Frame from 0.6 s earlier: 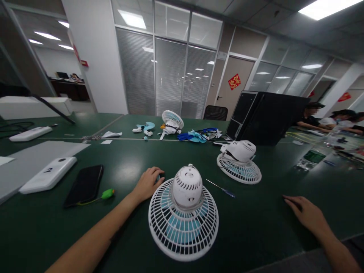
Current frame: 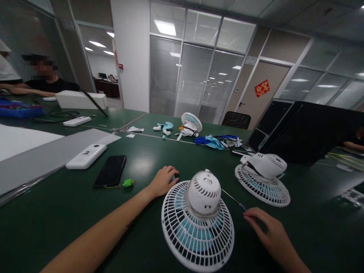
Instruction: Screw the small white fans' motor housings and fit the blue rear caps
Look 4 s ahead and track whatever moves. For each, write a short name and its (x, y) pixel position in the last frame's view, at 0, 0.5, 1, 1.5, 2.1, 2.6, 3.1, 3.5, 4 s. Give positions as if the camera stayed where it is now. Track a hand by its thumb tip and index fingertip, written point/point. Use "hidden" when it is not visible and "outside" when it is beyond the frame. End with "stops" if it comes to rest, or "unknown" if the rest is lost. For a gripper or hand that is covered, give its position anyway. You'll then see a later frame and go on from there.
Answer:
small white fan with blue blades: (200, 215) (200, 215) (200, 215) (200, 215) (201, 214) (205, 223) (206, 228) (208, 228) (204, 226)
purple-handled screwdriver: (239, 204) (231, 197) (241, 204) (245, 161) (232, 161) (232, 179) (232, 191) (261, 215) (232, 197)
left hand: (178, 180)/(179, 175) (177, 180)/(180, 177) (178, 179)/(180, 177) (192, 174)/(196, 169) (209, 209)/(218, 181) (211, 224)/(225, 202) (225, 221)/(227, 210) (225, 225)/(226, 209) (222, 219)/(225, 185)
right hand: (251, 217)/(247, 217) (233, 212)/(226, 214) (246, 208)/(245, 204) (259, 161)/(255, 158) (239, 145)/(236, 136) (253, 142)/(245, 137) (222, 188)/(229, 194) (225, 198)/(228, 207) (221, 192)/(218, 197)

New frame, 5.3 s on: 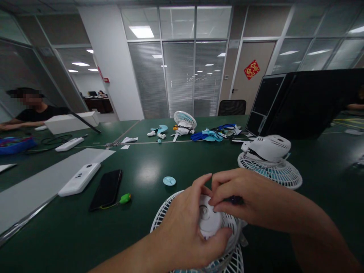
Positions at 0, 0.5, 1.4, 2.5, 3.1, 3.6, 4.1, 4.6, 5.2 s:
purple-handled screwdriver: (234, 200) (230, 183) (224, 177) (224, 180) (224, 181) (222, 174) (223, 170) (221, 180) (220, 183)
left hand: (223, 231)/(213, 177) (224, 230)/(218, 183) (226, 232)/(222, 202) (226, 230)/(223, 203) (227, 232)/(223, 207) (227, 233)/(224, 207) (226, 232)/(223, 207) (226, 232)/(223, 206) (221, 214)/(228, 212)
right hand: (214, 208)/(213, 215) (222, 197)/(202, 188) (220, 167)/(217, 151) (221, 170)/(216, 154) (219, 172)/(215, 154) (208, 164)/(213, 149) (209, 158)/(213, 148) (218, 167)/(209, 153) (221, 171)/(208, 157)

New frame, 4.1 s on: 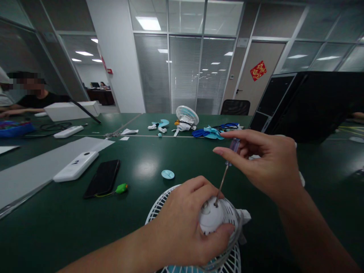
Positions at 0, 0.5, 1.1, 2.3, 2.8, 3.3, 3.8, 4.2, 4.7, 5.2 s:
small white fan with blue blades: (209, 229) (209, 229) (211, 233) (211, 236) (210, 237) (209, 238) (209, 239) (207, 237) (205, 238) (203, 247)
purple-handled screwdriver: (229, 162) (229, 170) (229, 172) (232, 185) (240, 186) (239, 185) (239, 185) (232, 182) (312, 159) (234, 173)
left hand: (228, 228)/(225, 202) (228, 227)/(226, 201) (224, 209)/(231, 207) (219, 204)/(235, 210) (217, 206)/(229, 216) (216, 206)/(230, 213) (217, 205)/(233, 211) (219, 204)/(234, 209) (214, 198)/(229, 203) (214, 204)/(230, 209)
right hand: (214, 149)/(219, 138) (227, 156)/(217, 139) (230, 160)/(218, 142) (233, 180)/(218, 154) (227, 188)/(240, 180) unknown

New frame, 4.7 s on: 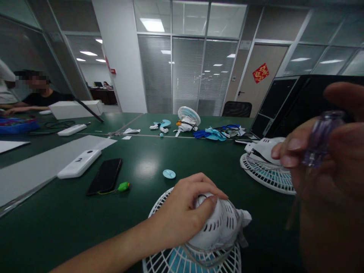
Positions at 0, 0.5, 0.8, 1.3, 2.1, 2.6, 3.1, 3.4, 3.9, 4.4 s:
small white fan with blue blades: (206, 235) (205, 243) (200, 251) (196, 240) (196, 240) (196, 240) (196, 240) (196, 240) (200, 237) (200, 240)
purple-handled screwdriver: (312, 159) (235, 173) (229, 185) (227, 181) (224, 174) hidden hidden hidden hidden hidden
round light blue rear cap: (169, 174) (169, 174) (169, 174) (168, 171) (166, 168) (201, 151) (210, 160) (200, 159) (209, 190) (206, 202)
left hand: (216, 197)/(231, 202) (216, 203)/(231, 208) (220, 205)/(234, 207) (174, 175)/(186, 162) (167, 162)/(168, 162) (206, 141)/(200, 137) (219, 156)/(205, 155) (203, 160)/(191, 164) (222, 227)/(212, 192) (221, 226)/(209, 186)
right hand: (328, 121)/(321, 100) (221, 159)/(225, 158) (223, 187)/(227, 187) (219, 180)/(221, 181) (220, 175)/(221, 172) (208, 147)/(201, 135) (219, 160)/(215, 155) (198, 163)/(208, 163) (210, 185)/(208, 185) (205, 199)/(201, 200)

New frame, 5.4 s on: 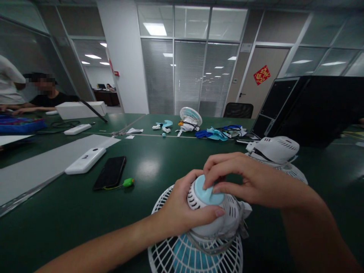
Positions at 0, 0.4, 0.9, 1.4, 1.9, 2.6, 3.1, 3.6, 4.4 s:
small white fan with blue blades: (204, 227) (201, 228) (199, 229) (202, 229) (197, 228) (197, 224) (197, 224) stops
left hand: (225, 214)/(215, 183) (228, 223)/(215, 183) (223, 214)/(212, 179) (227, 222)/(214, 183) (225, 214)/(214, 181) (227, 218)/(215, 181) (226, 213)/(216, 180) (227, 217)/(215, 184) (225, 208)/(216, 183)
right hand: (211, 188)/(206, 193) (213, 193)/(204, 194) (212, 202)/(206, 195) (216, 209)/(206, 198) (209, 188)/(196, 193) (208, 195)/(201, 197) (208, 192)/(206, 189) (212, 190)/(201, 195) (199, 193)/(209, 189)

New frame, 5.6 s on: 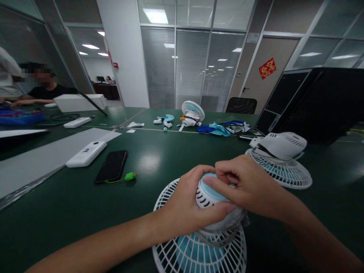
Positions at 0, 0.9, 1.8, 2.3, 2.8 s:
left hand: (234, 207)/(224, 178) (233, 207)/(217, 169) (233, 207)/(218, 169) (233, 206)/(218, 170) (233, 210)/(219, 175)
right hand: (204, 179)/(228, 189) (220, 196)/(201, 182) (211, 204)/(214, 182) (209, 191)/(211, 181) (209, 183)/(224, 187)

